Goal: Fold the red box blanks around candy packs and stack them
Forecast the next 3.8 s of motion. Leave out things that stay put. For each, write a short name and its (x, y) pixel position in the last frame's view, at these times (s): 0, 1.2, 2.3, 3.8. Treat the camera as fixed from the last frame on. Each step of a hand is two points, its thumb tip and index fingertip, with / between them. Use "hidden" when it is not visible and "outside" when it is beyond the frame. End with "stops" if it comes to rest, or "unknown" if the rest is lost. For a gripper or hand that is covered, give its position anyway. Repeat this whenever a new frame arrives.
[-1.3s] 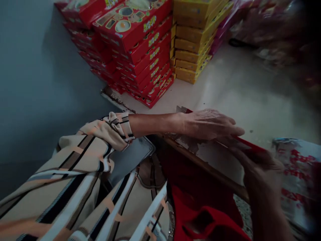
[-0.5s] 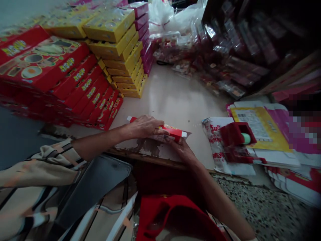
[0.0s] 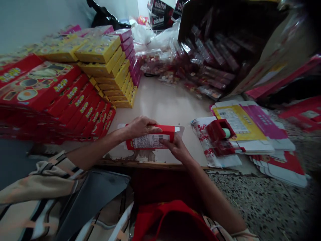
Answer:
red candy box: (150, 138) (172, 170) (173, 153) (201, 185)
left hand: (160, 128)/(157, 128) (161, 139)/(158, 133) (171, 125)/(163, 126) (220, 150)/(210, 157)
right hand: (160, 139)/(160, 132) (179, 138)/(179, 132) (223, 137)/(223, 122) (230, 166)/(218, 148)

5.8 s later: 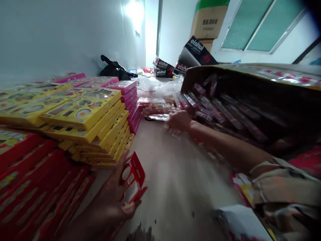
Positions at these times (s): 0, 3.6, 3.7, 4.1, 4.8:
clear plastic candy pack: (160, 117) hidden (175, 236) hidden hidden

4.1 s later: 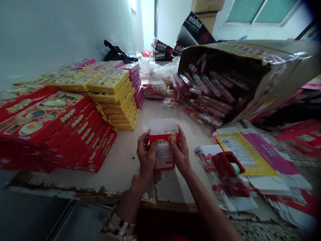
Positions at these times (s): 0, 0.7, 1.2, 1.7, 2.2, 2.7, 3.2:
red candy box: (164, 149) (174, 180) (174, 166) (175, 182) (178, 187) (175, 182) (198, 220)
left hand: (157, 141)/(149, 133) (162, 149)/(160, 149) (169, 147)/(167, 144) (169, 159)/(169, 158) (176, 162)/(174, 159) (174, 171)/(167, 158) (194, 190)/(191, 190)
right hand: (170, 141)/(175, 127) (180, 149)/(172, 147) (184, 143)/(180, 142) (185, 165)/(181, 161) (187, 165)/(185, 160) (194, 179)/(190, 152) (248, 186)/(250, 189)

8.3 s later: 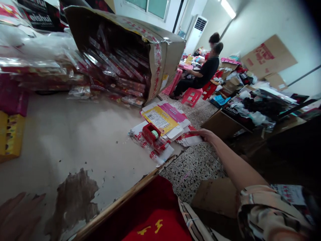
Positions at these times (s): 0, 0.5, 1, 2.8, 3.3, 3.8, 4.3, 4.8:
red candy box: hidden (202, 122) (182, 129) (105, 197) (94, 170) (113, 221) (110, 220) (108, 221)
bunch of flat red box blanks: (190, 137) (200, 129) (176, 132) (86, 169) stops
right hand: (189, 130)/(191, 131) (198, 128)/(200, 125) (184, 163)/(181, 153) (107, 208)/(99, 203) (116, 167)/(130, 142) (110, 196)/(110, 168) (104, 170)/(109, 165) (104, 177)/(111, 175)

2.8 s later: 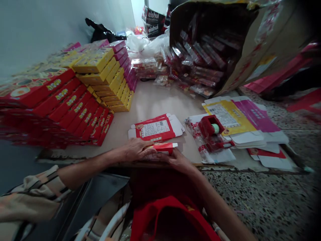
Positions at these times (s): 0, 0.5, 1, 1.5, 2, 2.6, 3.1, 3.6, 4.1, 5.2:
red candy box: (158, 149) (158, 129) (159, 164) (157, 163) (157, 161) (161, 163) (171, 164) (182, 169) (188, 173) (139, 123)
left hand: (157, 152)/(156, 150) (159, 124)/(157, 126) (145, 138)/(143, 131) (149, 134)/(148, 130) (155, 134)/(153, 137) (160, 138)/(154, 136) (177, 140)/(171, 137) (199, 144)/(190, 144) (212, 145)/(201, 145) (115, 126)/(119, 124)
right hand: (158, 155)/(154, 150) (170, 134)/(185, 123) (162, 149)/(166, 134) (163, 132)/(165, 132) (162, 135)/(166, 138) (213, 136)/(216, 123) (225, 136)/(229, 140) (228, 150)/(231, 156) (215, 150)/(216, 156) (166, 82)/(165, 82)

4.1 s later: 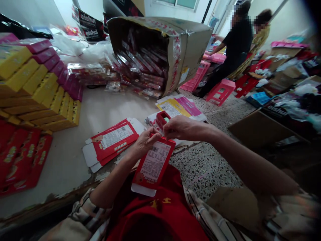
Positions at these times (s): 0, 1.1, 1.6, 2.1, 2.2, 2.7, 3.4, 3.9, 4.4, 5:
red candy box: (154, 164) (95, 137) (92, 133) (90, 129) (85, 122) (76, 123) (99, 132) (103, 130) (108, 122) (116, 141)
clear plastic candy pack: hidden hidden (89, 63) (86, 75) (85, 74) (113, 110) (131, 123) hidden hidden (113, 125)
left hand: (164, 134)/(159, 137) (57, 150)/(65, 146) unknown
right hand: (168, 137)/(169, 142) (118, 89)/(117, 89) (84, 76)/(78, 63) (91, 79)/(88, 73) (92, 76)/(90, 70) (93, 95)/(92, 83) (131, 118)/(126, 108) (119, 112)/(121, 110) (109, 107)/(121, 99) (124, 129)/(129, 113)

